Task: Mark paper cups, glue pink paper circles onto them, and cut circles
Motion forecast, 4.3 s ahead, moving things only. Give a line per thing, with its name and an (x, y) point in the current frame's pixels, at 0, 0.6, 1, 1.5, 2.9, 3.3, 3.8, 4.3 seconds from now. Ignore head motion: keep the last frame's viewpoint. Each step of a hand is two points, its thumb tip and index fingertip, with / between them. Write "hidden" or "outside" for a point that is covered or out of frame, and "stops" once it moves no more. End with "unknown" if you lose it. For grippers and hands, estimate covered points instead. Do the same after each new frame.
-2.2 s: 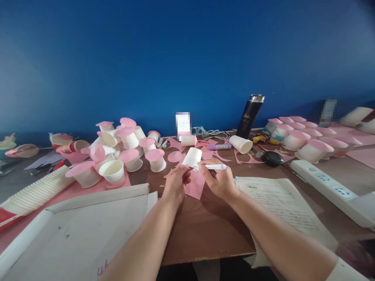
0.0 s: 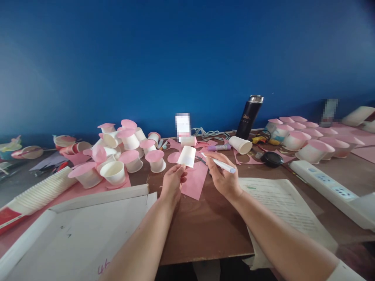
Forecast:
white paper cup: (187, 157) (189, 154) (196, 156) (209, 171) (196, 175) (199, 177) stops
white marker pen: (221, 164) (228, 155) (226, 156) (223, 156) (203, 165) (217, 165) (215, 166) (218, 163)
small purple marker cap: hidden hidden hidden hidden hidden (186, 165) (188, 167) (195, 166)
left hand: (188, 165)/(185, 167) (188, 164)/(186, 165) (194, 166)/(192, 168) (207, 179)/(206, 184) (178, 177)/(177, 176) (186, 166)/(184, 165) (188, 167)/(192, 164) (192, 168)/(195, 164)
right hand: (209, 160)/(205, 155) (219, 154)/(225, 140) (217, 154)/(223, 141) (214, 153)/(219, 143) (194, 168)/(197, 152) (207, 163)/(202, 157) (204, 165)/(198, 162) (206, 163)/(199, 162)

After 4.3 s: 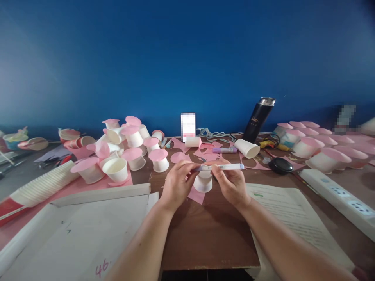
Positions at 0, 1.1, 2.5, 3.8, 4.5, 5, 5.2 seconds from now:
purple and white glue stick: (227, 150) (227, 150) (215, 142) (220, 162) (218, 158) (226, 161) (232, 154)
purple glue stick cap: (216, 150) (216, 150) (216, 150) (211, 144) (200, 162) (206, 168) (204, 166)
left hand: (198, 171)/(201, 166) (200, 173)/(204, 168) (192, 170)/(199, 165) (186, 164)/(189, 155) (198, 168)/(199, 157) (209, 174)/(202, 165) (200, 168)/(195, 163)
right hand: (213, 167)/(205, 165) (214, 163)/(206, 164) (218, 144)/(218, 141) (222, 160)/(212, 159) (217, 161)/(215, 167) (218, 162)/(214, 168) (240, 149)/(235, 157)

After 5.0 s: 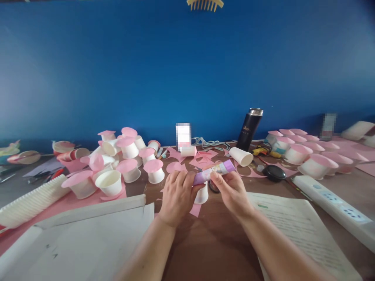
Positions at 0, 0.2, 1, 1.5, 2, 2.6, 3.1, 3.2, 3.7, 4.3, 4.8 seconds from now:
white paper cup: (202, 194) (202, 194) (202, 194) (196, 186) stops
purple and white glue stick: (217, 171) (222, 164) (222, 162) (215, 166) (215, 168) (212, 169) (212, 170) (212, 169) (208, 170) (208, 166) (203, 163)
purple glue stick cap: (198, 179) (197, 176) (175, 180) hidden hidden hidden hidden hidden hidden hidden hidden
left hand: (202, 184)/(196, 176) (193, 179)/(189, 174) (179, 179)/(174, 173) (202, 194)/(192, 176) (201, 192)/(194, 184) (200, 193)/(194, 181) (200, 193)/(194, 183) (200, 193)/(194, 184) (199, 193)/(193, 183) (202, 194)/(194, 182) (200, 192)/(193, 178)
right hand: (210, 173)/(207, 178) (230, 159)/(226, 167) (215, 161)/(213, 166) (211, 163)/(209, 172) (207, 168)/(208, 174) (204, 170)/(207, 176) (203, 171)/(206, 175) (203, 172)/(206, 176) (201, 174)/(200, 168) (201, 170)/(200, 165) (199, 167)/(200, 164)

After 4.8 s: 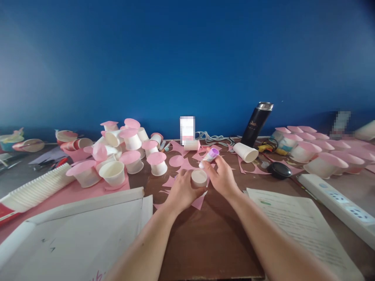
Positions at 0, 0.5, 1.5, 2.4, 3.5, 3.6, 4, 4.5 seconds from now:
purple and white glue stick: (209, 157) (217, 157) (213, 161) stops
left hand: (205, 187)/(197, 172) (207, 190)/(189, 165) (202, 186)/(192, 172) (204, 188)/(195, 174) (202, 187)/(194, 173) (200, 187)/(193, 172) (202, 192)/(193, 169) (200, 188)/(196, 171)
right hand: (205, 161)/(206, 158) (212, 159)/(213, 161) (209, 164)/(210, 166) (212, 162)/(212, 163) stops

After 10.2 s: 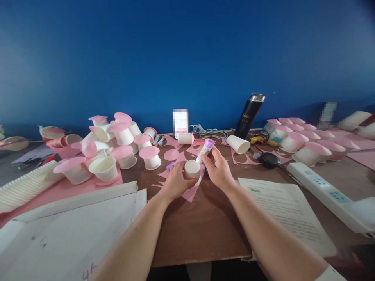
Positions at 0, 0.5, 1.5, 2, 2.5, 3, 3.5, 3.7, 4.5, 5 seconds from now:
right hand: (203, 154)/(202, 150) (204, 154)/(203, 153) (209, 150)/(208, 154) (210, 149)/(208, 153) (209, 150)/(206, 149) (203, 154)/(201, 154) (204, 155)/(206, 157) (208, 151)/(206, 150) (207, 152)/(206, 153) (204, 154)/(201, 152)

